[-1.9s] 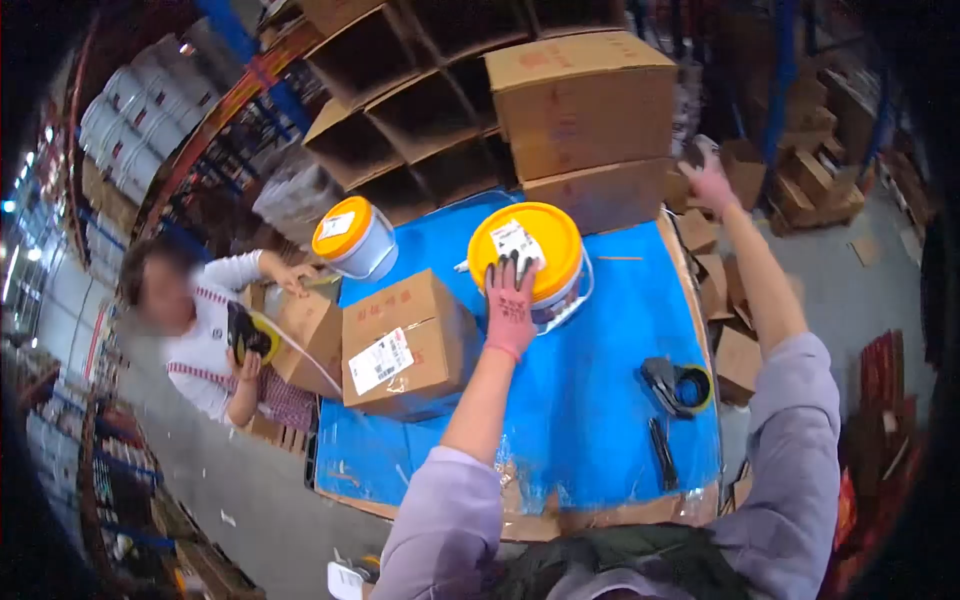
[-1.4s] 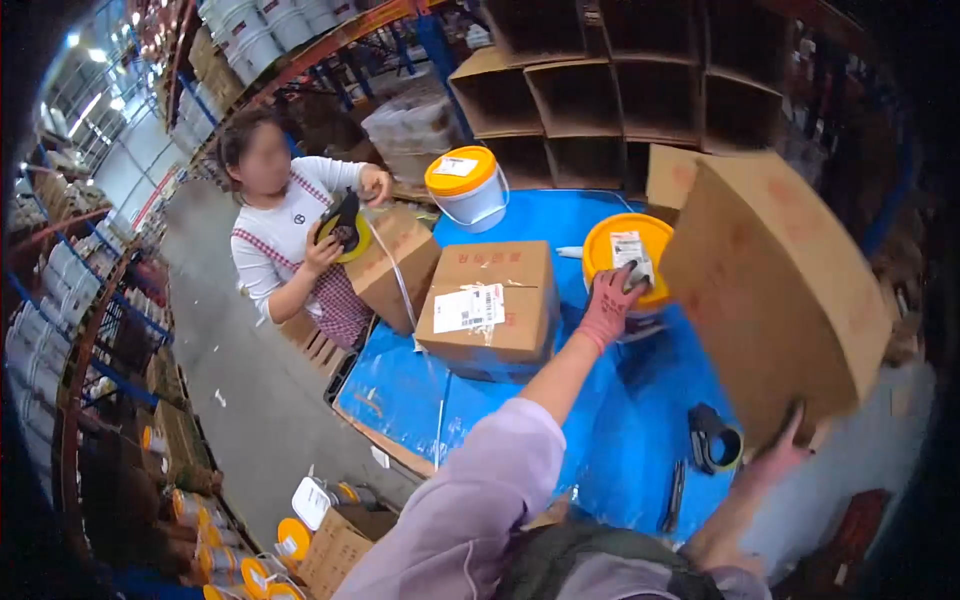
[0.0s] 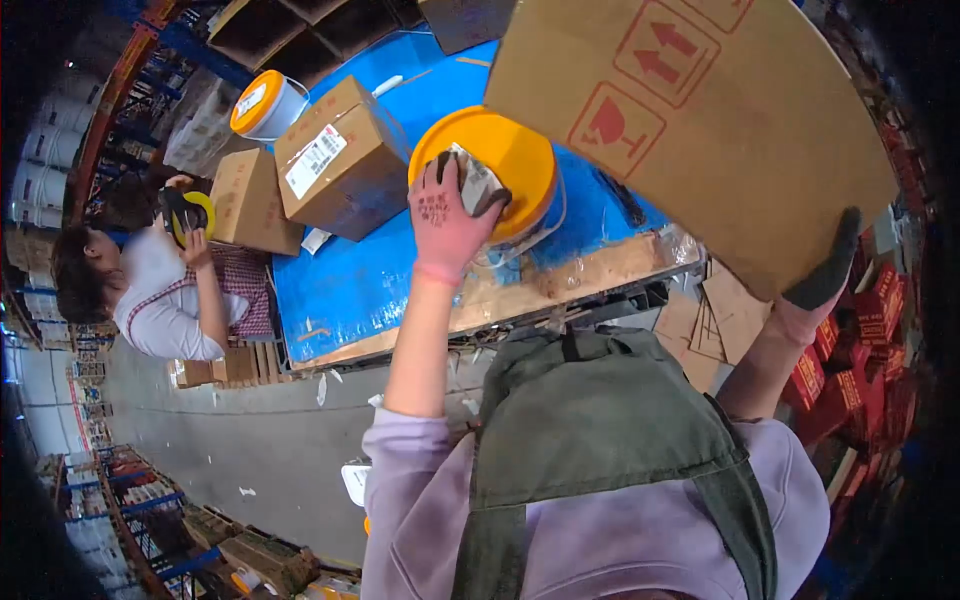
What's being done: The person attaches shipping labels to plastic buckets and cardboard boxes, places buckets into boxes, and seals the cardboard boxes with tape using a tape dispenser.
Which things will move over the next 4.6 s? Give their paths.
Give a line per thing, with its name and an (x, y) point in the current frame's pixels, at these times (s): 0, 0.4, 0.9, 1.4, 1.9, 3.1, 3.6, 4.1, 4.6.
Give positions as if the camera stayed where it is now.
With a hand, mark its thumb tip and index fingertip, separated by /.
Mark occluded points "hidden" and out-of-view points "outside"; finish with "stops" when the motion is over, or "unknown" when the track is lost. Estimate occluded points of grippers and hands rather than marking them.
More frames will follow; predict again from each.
white bucket with yellow lid: (486, 180) (495, 177) hidden hidden hidden hidden (463, 158) (474, 210) hidden
cardboard box with red print: (698, 127) (766, 154) (344, 126) (371, 210) (455, 128) (428, 324) (405, 228) (471, 183) (493, 182)
white shipping label: (475, 180) (464, 158) hidden hidden hidden hidden hidden hidden (383, 268)
left hand: (499, 202)/(458, 159) (474, 206)/(454, 189) (396, 291)/(381, 284) (259, 329)/(239, 307) (404, 174)/(379, 119) (327, 441)/(332, 406) (273, 281)/(323, 248) (304, 232)/(336, 209) (496, 143)/(458, 100)
right hand: (834, 228)/(839, 192) (826, 243)/(829, 215) (624, 89)/(589, 54) (530, 136)/(507, 154) (643, 191)/(645, 185) (516, 196)/(505, 203) (588, 251)/(542, 203) (567, 239)/(555, 213) (609, 120)/(621, 94)

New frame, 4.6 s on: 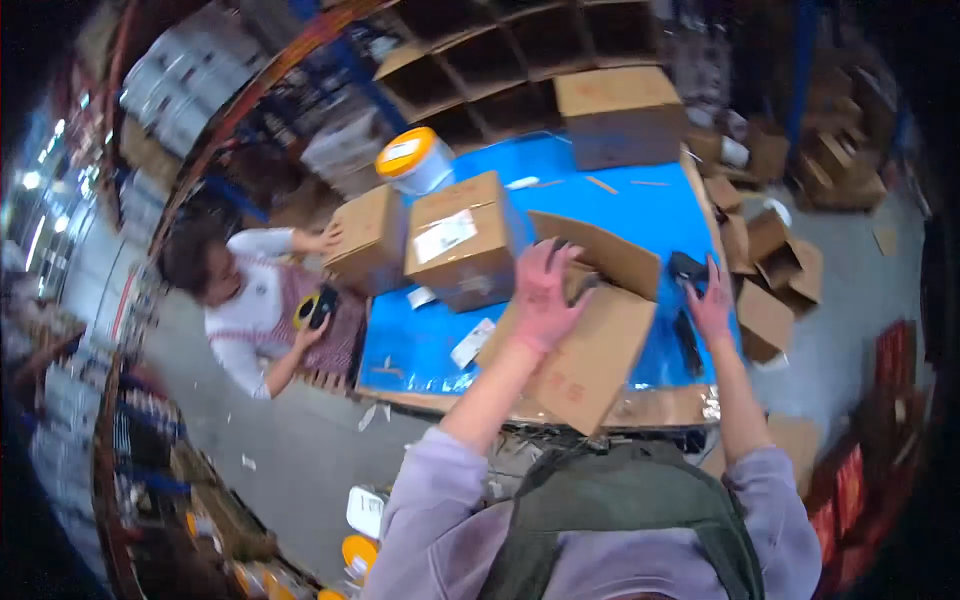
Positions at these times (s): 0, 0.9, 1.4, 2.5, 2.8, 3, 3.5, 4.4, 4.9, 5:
black tape dispenser: (690, 273) (567, 298) (636, 357) (670, 327) (661, 468) (598, 424) (606, 374) (671, 322) (669, 306) (677, 294)
cardboard box with red print: (578, 322) (560, 349) (569, 342) (619, 290) (627, 288) (616, 287) (598, 308) (585, 294) (604, 252) (606, 256)
left hand: (592, 287)/(573, 245) (469, 269)/(507, 271) (504, 321)/(504, 316) (657, 380)/(631, 338) (673, 329)/(676, 283) (667, 345)/(671, 297) (551, 317)/(578, 305) (502, 276)/(528, 257) (673, 393)/(659, 336) (674, 413)/(698, 362)
right hand: (695, 279)/(710, 257) (584, 323)/(583, 293) (638, 385)/(635, 331) (711, 315)/(698, 305) (686, 447)/(672, 429) (615, 408)/(608, 391) (626, 430)/(642, 364) (689, 328)/(692, 295) (698, 301)/(682, 290) (703, 292)/(690, 280)

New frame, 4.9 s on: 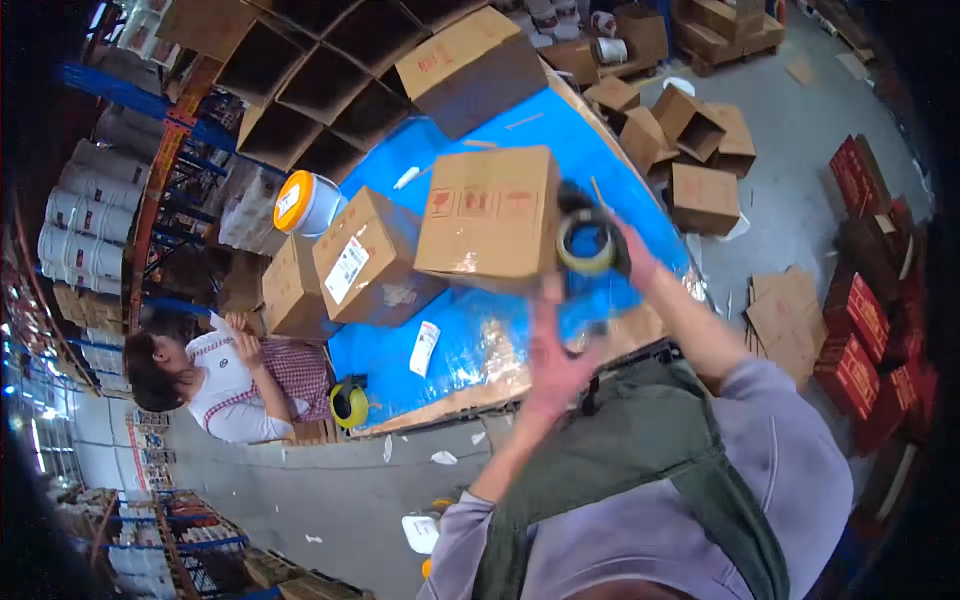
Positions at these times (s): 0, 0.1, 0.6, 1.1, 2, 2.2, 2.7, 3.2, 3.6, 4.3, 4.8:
black tape dispenser: (585, 234) (587, 220) (558, 355) (559, 370) (569, 365) (533, 363) (482, 369) (603, 393) (513, 444) (582, 328) (584, 329)
cardboard box with red print: (487, 217) (491, 221) (498, 222) (499, 231) (485, 237) (486, 241) (496, 239) (490, 267) (484, 282) (474, 287) (478, 297)
left hand: (601, 335)/(560, 285) (616, 352)/(614, 294) (586, 246)/(580, 202) (505, 294)/(499, 260) (431, 305)/(415, 280) (467, 279)/(453, 241) (451, 266)/(426, 236) (481, 359)/(462, 320) (486, 336)/(481, 292) (414, 395)/(422, 378) (424, 344)/(426, 322)
right hand: (605, 222)/(585, 217) (606, 210)/(589, 203) (554, 332)/(542, 333) (557, 371)/(552, 341) (578, 370)/(565, 363) (546, 335)/(533, 341) (500, 399)/(488, 346) (611, 394)/(598, 369) (525, 453)/(535, 419) (604, 342)/(588, 289) (609, 342)/(589, 315)

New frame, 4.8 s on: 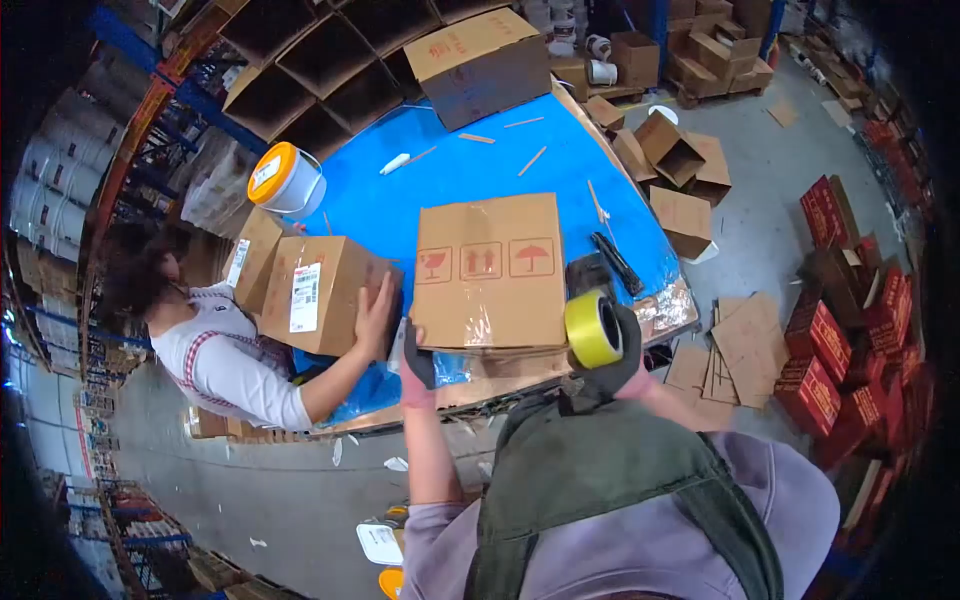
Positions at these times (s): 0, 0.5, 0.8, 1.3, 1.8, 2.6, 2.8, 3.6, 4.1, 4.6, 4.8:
black tape dispenser: (594, 315) (549, 307) (619, 301) (593, 225) (588, 234) (549, 390) (618, 230) (608, 195) stops
cardboard box with red print: (489, 274) (505, 257) (488, 280) (495, 207) (476, 235) stops
white shipping label: (398, 348) (398, 348) (398, 348) (398, 348) (398, 348) (407, 341) (401, 351) (558, 290) (569, 300) (553, 311) (555, 306)
left hand: (412, 328)/(414, 306) (456, 285)/(480, 274) (406, 319)/(416, 306) (447, 213)/(412, 189) (481, 296)/(446, 260) (406, 352)/(379, 344) (422, 362)/(389, 356) (559, 363)/(546, 343) (556, 381)/(552, 379) (536, 388)/(536, 386) (538, 393)/(538, 391)
right hand: (623, 326)/(601, 301) (596, 347)/(569, 286) (647, 331)/(633, 280) (617, 217)/(602, 208) (615, 216)/(593, 211) (554, 384)/(546, 358) (633, 231)/(636, 204) (567, 267)/(542, 209) (583, 261)/(558, 223) (562, 259)/(541, 231) (556, 260)/(538, 231)

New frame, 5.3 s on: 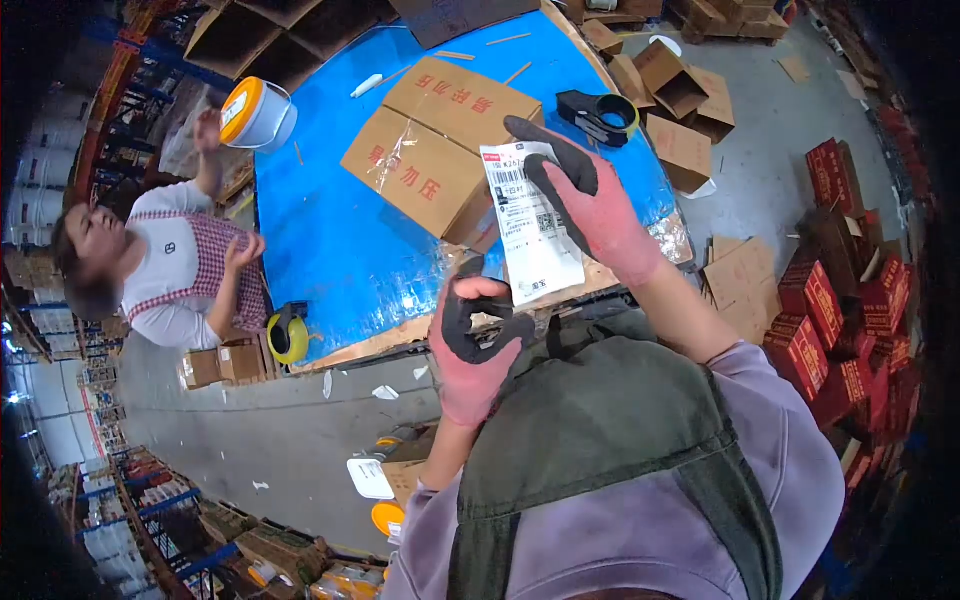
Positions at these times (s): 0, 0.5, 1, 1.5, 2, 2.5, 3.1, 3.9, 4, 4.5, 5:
cardboard box with red print: (438, 148) (438, 148) (438, 148) (438, 148) (438, 148) (438, 148) (438, 148) (440, 128) (432, 132) (345, 202) (345, 202)
white shipping label: (531, 222) (531, 234) (521, 282) (499, 258) (454, 146) (404, 150) (433, 142) (415, 145) (399, 147) (291, 196) (291, 196)
left hand: (524, 322)/(500, 294) (512, 339)/(504, 315) (485, 329)/(470, 294) (419, 373)/(415, 322) (396, 315)/(374, 293) (442, 235)/(414, 161) (469, 187)/(416, 121) (482, 195)/(448, 147) (459, 205)/(433, 163) (335, 325)/(320, 319) (692, 435)/(692, 438)
right hand: (535, 168)/(515, 132) (536, 180)/(512, 140) (518, 318)/(501, 273) (538, 218)/(521, 215) (541, 209)/(538, 177) (459, 212)/(455, 190) (563, 235)/(564, 207) (526, 88)/(508, 92) (528, 111)/(511, 112) (506, 201)/(499, 181) (557, 235)/(540, 222)

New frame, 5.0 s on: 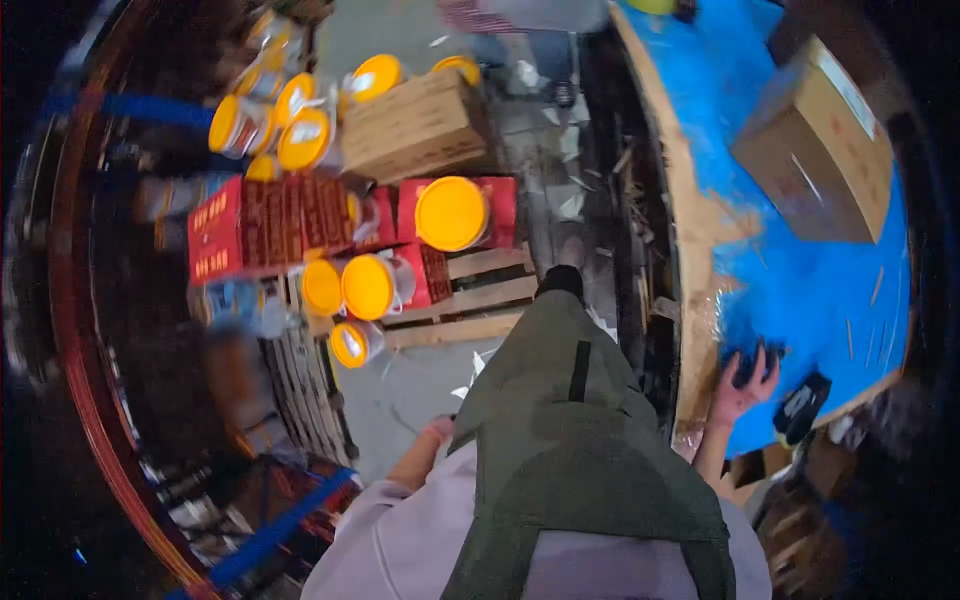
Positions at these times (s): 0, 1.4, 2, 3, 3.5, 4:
black utility knife: hidden (468, 238) (677, 238) hidden hidden hidden
left hand: (460, 414)/(455, 412) (404, 256)/(398, 243) (557, 162)/(564, 149) (771, 123)/(759, 72) unknown
right hand: (742, 354)/(761, 343) (460, 233)/(481, 219) (678, 253)/(701, 229) (916, 246)/(921, 258) unknown

